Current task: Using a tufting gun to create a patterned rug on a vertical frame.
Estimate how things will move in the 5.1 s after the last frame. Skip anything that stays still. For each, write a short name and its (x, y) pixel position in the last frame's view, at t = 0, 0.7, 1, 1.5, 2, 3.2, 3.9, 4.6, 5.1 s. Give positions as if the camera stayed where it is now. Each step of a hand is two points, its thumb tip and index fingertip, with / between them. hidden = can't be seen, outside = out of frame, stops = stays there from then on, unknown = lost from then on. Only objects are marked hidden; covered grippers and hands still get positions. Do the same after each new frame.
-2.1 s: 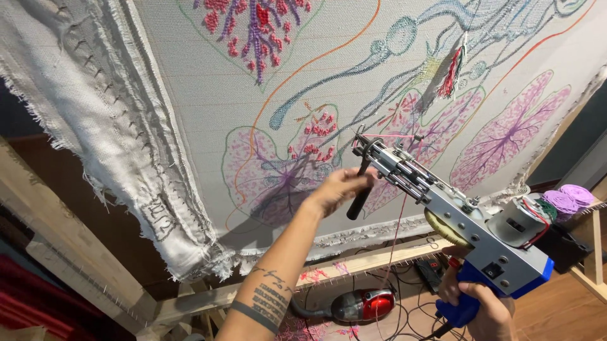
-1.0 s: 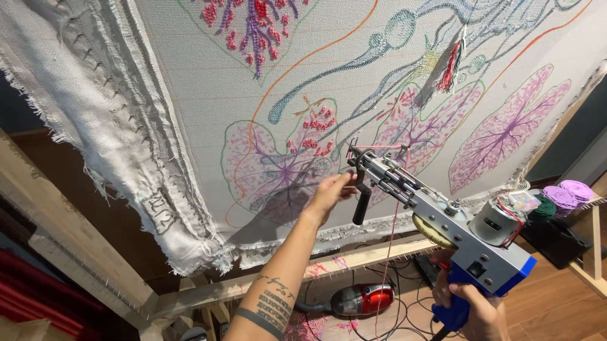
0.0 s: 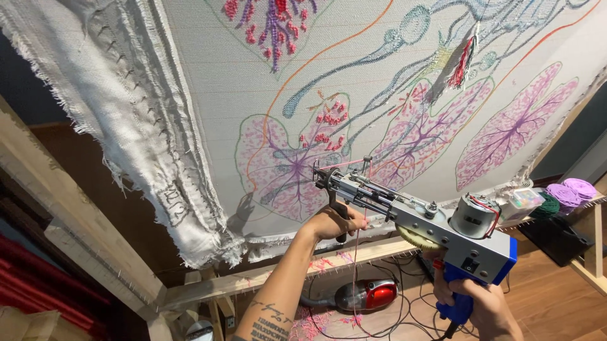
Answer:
silver and blue tufting gun: (429, 231) (416, 212) (414, 203) (427, 202) (432, 196) (393, 170) (396, 165) (458, 182) (464, 183)
pink yarn strand: (357, 244) (353, 239) (349, 235) (369, 226) (379, 222) (360, 204) (359, 198) (392, 213) (388, 214)
left hand: (364, 224)/(365, 229) (359, 210)/(361, 209) (355, 204)/(353, 212) (357, 198)/(353, 201) (356, 191)/(350, 201) (333, 164)/(331, 173) (334, 159)/(332, 167) (396, 177)/(400, 179) (397, 186)/(394, 188)
right hand: (455, 287)/(433, 256) (449, 266)/(421, 241) (448, 253)/(420, 228) (452, 257)/(434, 230) (449, 255)/(435, 225) (401, 215)/(401, 223) (401, 210)/(400, 209) (477, 246)/(460, 219) (480, 244)/(462, 225)

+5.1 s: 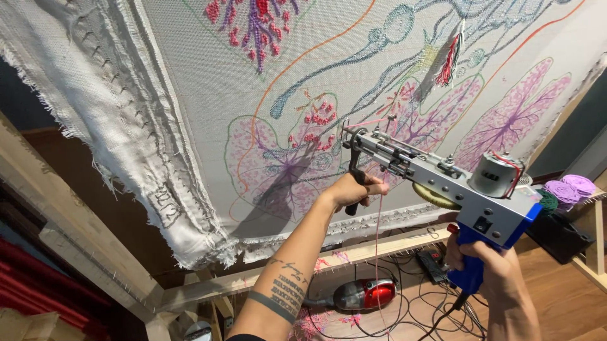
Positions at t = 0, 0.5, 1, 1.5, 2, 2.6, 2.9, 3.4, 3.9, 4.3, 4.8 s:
silver and blue tufting gun: (450, 186) (431, 189) (424, 187) (399, 177) (388, 171) (400, 168) (431, 180) (451, 188) (470, 192) (471, 198) (481, 200)
pink yarn strand: (378, 218) (372, 222) (369, 221) (365, 213) (365, 207) (385, 204) (394, 212) (406, 216) (421, 219) (414, 223) (394, 232)
left hand: (386, 190)/(384, 192) (379, 197)/(377, 201) (376, 194)/(374, 197) (364, 176)/(363, 177) (355, 168)/(353, 170) (366, 170)/(365, 169) (383, 182)/(389, 180) (398, 188)/(398, 184) (408, 185)/(412, 184) (396, 197)/(415, 187) (395, 214)/(401, 215)
right hand: (466, 246)/(449, 227) (452, 249)/(433, 221) (445, 243)/(427, 219) (411, 228)/(405, 211) (393, 217)/(387, 204) (411, 220)/(401, 197) (454, 241)/(435, 211) (476, 256)/(463, 234) (493, 262)/(478, 228) (505, 263)/(486, 238) (511, 268)/(488, 238)

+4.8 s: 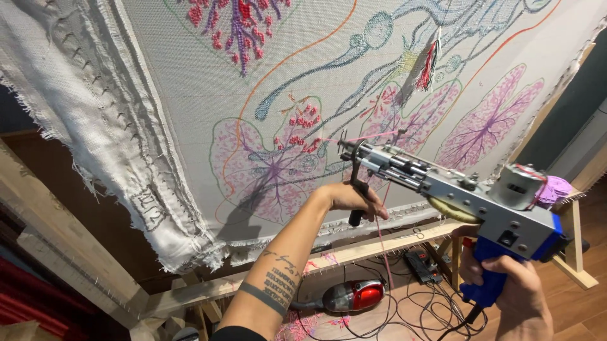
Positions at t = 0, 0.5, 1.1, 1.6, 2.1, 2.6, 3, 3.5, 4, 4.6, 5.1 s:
silver and blue tufting gun: (461, 199) (466, 197) (404, 213) (404, 217) (404, 215) (407, 211) (416, 200) (414, 192) (406, 187) (381, 179) (365, 175)
pink yarn strand: (379, 231) (385, 230) (344, 254) (348, 259) (345, 262) (344, 259) (354, 237) (367, 232) (363, 228) (353, 222) (346, 212)
left hand: (380, 213)/(386, 215) (388, 204)/(390, 205) (340, 232)/(344, 234) (344, 232)/(353, 231) (343, 231)/(352, 231) (345, 228)/(353, 233) (347, 201)/(346, 213) (345, 196)/(344, 202) (342, 190)/(339, 197) (327, 179)/(327, 187) (321, 171)/(317, 183)
right hand: (488, 264)/(467, 235) (492, 264)/(459, 229) (450, 266)/(424, 247) (451, 267)/(420, 243) (448, 265)/(436, 252) (449, 261)/(427, 244) (442, 255)/(421, 231) (432, 245)/(417, 222) (423, 238)/(407, 216) (384, 226)/(384, 222) (363, 221)/(361, 224)

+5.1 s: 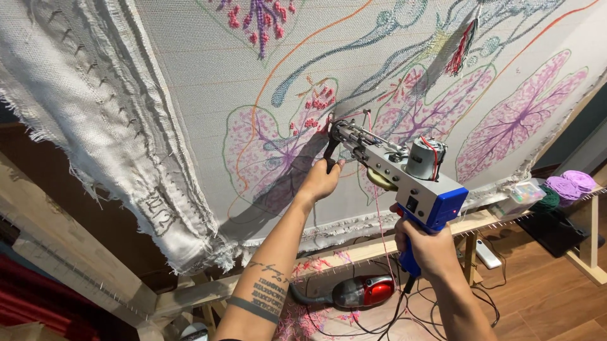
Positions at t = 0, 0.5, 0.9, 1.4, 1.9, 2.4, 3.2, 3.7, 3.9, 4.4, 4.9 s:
silver and blue tufting gun: (396, 172) (398, 169) (420, 174) (474, 200) (397, 201) (325, 239) (318, 255) (321, 263) (323, 264) (322, 266) (318, 266)
pink yarn strand: (378, 216) (389, 215) (397, 219) (387, 231) (343, 259) (248, 262) (234, 274) (234, 277) stops
left hand: (342, 164)/(337, 177) (341, 160)/(338, 170) (355, 165)/(348, 177) (403, 192)/(408, 184) (329, 211)/(341, 213) (284, 279)/(295, 289) (276, 287)/(297, 292) (279, 294)/(291, 308) (278, 295)/(291, 302) (278, 300)/(293, 306) (274, 300)/(284, 323)
right hand: (398, 227)/(397, 230) (403, 218)/(397, 205) (431, 230)/(423, 207) (497, 270)/(482, 242) (501, 197)/(444, 180) (339, 144)/(346, 147) (340, 158)/(348, 162) (337, 176)/(335, 145) (334, 178)/(335, 147) (326, 176)/(324, 143) (340, 184)/(336, 147)

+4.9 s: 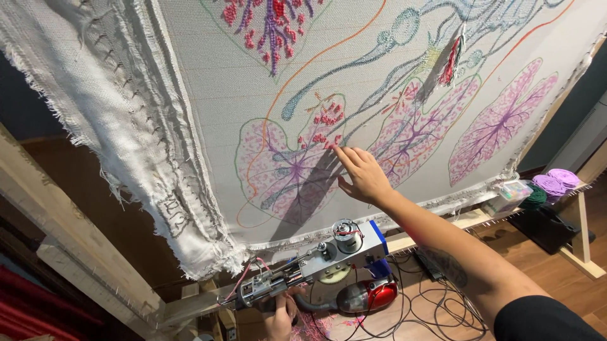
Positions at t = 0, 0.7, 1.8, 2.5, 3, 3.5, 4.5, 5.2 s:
silver and blue tufting gun: (322, 260) (324, 243) (396, 218) (417, 217) (420, 205) (429, 216) (431, 215) (408, 204)
pink yarn strand: (241, 277) (245, 264) (333, 275) (343, 268) (365, 240) (370, 244) (378, 241) (360, 236)
left hand: (282, 293)/(292, 315) (283, 283)/(294, 288) (333, 242)/(339, 241) (344, 238)/(353, 235) (351, 207)/(347, 224) (355, 215)/(348, 236) (358, 212)/(352, 230) (340, 203)/(333, 224)
right hand: (340, 178)/(335, 144) (394, 208)/(357, 232) (420, 251)/(419, 250) (445, 256)/(430, 245) (439, 250)/(435, 235) (446, 263)/(448, 245) (444, 266)/(441, 244) (425, 259)/(423, 228)

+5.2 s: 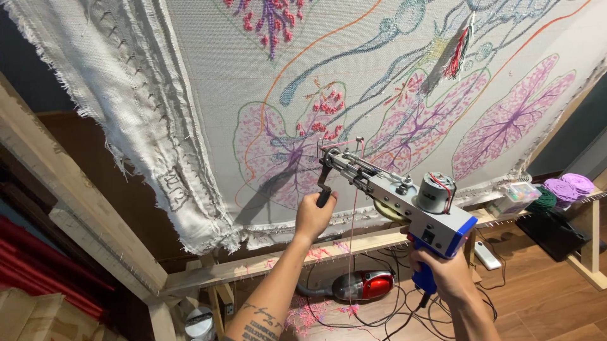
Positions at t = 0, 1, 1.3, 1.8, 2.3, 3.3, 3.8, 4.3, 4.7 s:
silver and blue tufting gun: (402, 201) (384, 190) (372, 180) (385, 194) (391, 193) (348, 178) (350, 171) (351, 168) (380, 177)
pink yarn strand: (352, 229) (342, 224) (338, 218) (339, 224) (347, 226) (329, 216) (332, 211) (333, 211) (359, 217)
left hand: (335, 195)/(326, 215) (323, 186)/(315, 205) (317, 182)/(316, 194) (324, 188)/(316, 207) (325, 192)/(321, 205) (305, 176)/(301, 188) (304, 167)/(301, 180) (304, 165)/(302, 175) (340, 176)/(340, 173)
right hand: (415, 256)/(416, 226) (393, 241)/(395, 222) (380, 232)/(380, 217) (397, 251)/(401, 232) (403, 250)/(400, 229) (358, 224)/(357, 214) (354, 220)/(349, 206) (355, 215)/(351, 198) (391, 230)/(384, 205)

